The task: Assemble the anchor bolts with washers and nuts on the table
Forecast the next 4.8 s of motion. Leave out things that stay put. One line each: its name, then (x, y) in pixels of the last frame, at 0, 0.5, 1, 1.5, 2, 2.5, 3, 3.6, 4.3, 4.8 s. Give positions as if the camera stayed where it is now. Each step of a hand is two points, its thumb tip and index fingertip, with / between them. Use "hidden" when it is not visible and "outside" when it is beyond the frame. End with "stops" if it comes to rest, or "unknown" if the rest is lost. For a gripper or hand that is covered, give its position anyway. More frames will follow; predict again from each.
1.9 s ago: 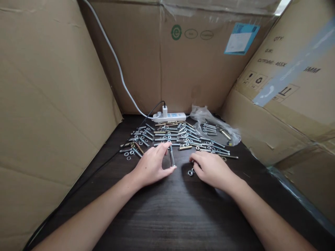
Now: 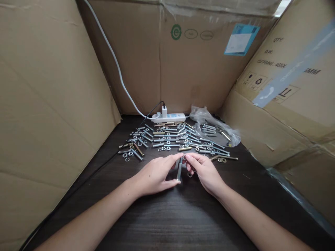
flat metal washer: (184, 158) (187, 158) (183, 166) (181, 165) (177, 162) (177, 162) hidden hidden hidden hidden
thin spring washer: (191, 169) (191, 169) (191, 169) (191, 169) (188, 168) (191, 168) (184, 160) (187, 158) stops
left hand: (178, 182)/(184, 156) (179, 182)/(186, 159) (176, 184)/(186, 164) (176, 182)/(185, 163) (176, 179)/(180, 157) (176, 180)/(181, 158) (179, 184)/(186, 162) (181, 185)/(188, 160) (180, 184)/(188, 164) (179, 183)/(185, 158)
right hand: (186, 156)/(182, 161) (187, 156)/(187, 163) (184, 159)/(183, 169) (188, 159)/(186, 166) (192, 170)/(186, 168) (192, 169)/(192, 168) (186, 159)/(187, 161) (188, 156)/(189, 158) (188, 158)/(186, 157) (186, 156)/(184, 162)

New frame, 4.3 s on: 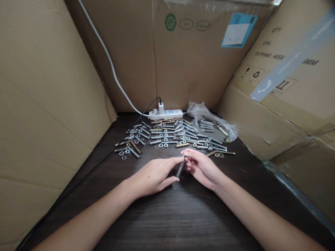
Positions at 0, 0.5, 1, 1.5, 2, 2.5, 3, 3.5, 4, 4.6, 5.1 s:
silver sleeve anchor bolt: (180, 169) (179, 167) (178, 169) (176, 167) (173, 161) (180, 171) (181, 170) (181, 170) (180, 170) (178, 176) (177, 175)
flat metal washer: hidden hidden hidden hidden (172, 154) (180, 163) (182, 162) (182, 163) (180, 163) hidden hidden
thin spring washer: (184, 156) (183, 156) (180, 159) (177, 159) (172, 153) (180, 161) (183, 160) (183, 161) (180, 161) hidden hidden
silver hex nut: hidden hidden hidden hidden (187, 169) (186, 157) (185, 154) (184, 153) (181, 157) (178, 164) (177, 163)
left hand: (178, 181)/(185, 160) (176, 179)/(182, 154) (175, 179)/(182, 157) (173, 177)/(182, 155) (174, 172)/(176, 149) (181, 187)/(184, 156) (181, 186)/(184, 154) (181, 186)/(183, 155) (181, 186)/(180, 159) (178, 189)/(182, 162) (176, 186)/(182, 161)
right hand: (185, 154)/(183, 154) (183, 152)/(181, 158) (180, 156)/(175, 161) (180, 159)/(175, 158) (191, 174)/(188, 170) (188, 154)/(185, 156) (186, 155)/(183, 154) (185, 154)/(182, 153) (182, 158)/(179, 156) (179, 164)/(177, 161) (178, 164)/(175, 162)

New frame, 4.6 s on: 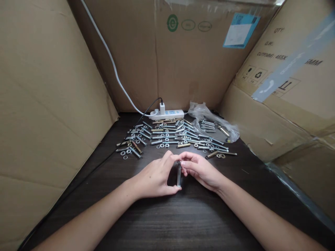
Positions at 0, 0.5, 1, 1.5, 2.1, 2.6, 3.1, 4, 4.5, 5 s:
silver sleeve anchor bolt: (179, 176) (178, 175) (178, 175) (179, 177) (180, 175) (180, 177) (178, 169) (180, 164) stops
silver hex nut: (179, 164) (178, 163) (179, 164) (180, 165) (179, 163) (180, 164) (177, 159) (179, 152) stops
left hand: (179, 189)/(184, 162) (178, 186)/(183, 161) (178, 187)/(183, 161) (179, 188)/(183, 163) (179, 188)/(183, 161) (179, 188)/(183, 162) (178, 181)/(178, 157) (173, 165)/(174, 152) (172, 159)/(173, 159) (168, 156)/(168, 160)
right hand: (180, 164)/(178, 162) (180, 164)/(177, 162) (181, 163)/(177, 164) (180, 165)/(179, 163) (181, 162)/(176, 163) (180, 164)/(178, 163) (178, 171)/(176, 167) (179, 169)/(172, 171) stops

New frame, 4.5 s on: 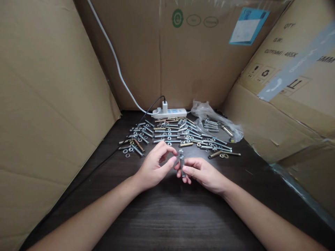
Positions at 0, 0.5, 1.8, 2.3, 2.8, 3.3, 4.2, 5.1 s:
silver sleeve anchor bolt: (182, 164) (183, 164) (182, 164) (181, 165) (180, 170) (181, 177) (181, 173) (181, 173)
silver hex nut: (181, 152) (182, 152) (182, 152) (179, 154) (179, 159) (181, 164) (181, 161) (182, 161)
left hand: (176, 158)/(176, 157) (171, 155)/(171, 159) (179, 179)/(185, 150) (179, 177)/(182, 152) (179, 181)/(182, 158) (181, 189)/(186, 162) (179, 185)/(185, 160) (179, 183)/(187, 158)
right hand: (182, 169)/(174, 170) (183, 168)/(175, 168) (182, 168)/(175, 170) (181, 169)/(174, 171) (181, 167)/(176, 172) (182, 163)/(180, 165) (183, 160)/(178, 162) (184, 162)/(181, 156)

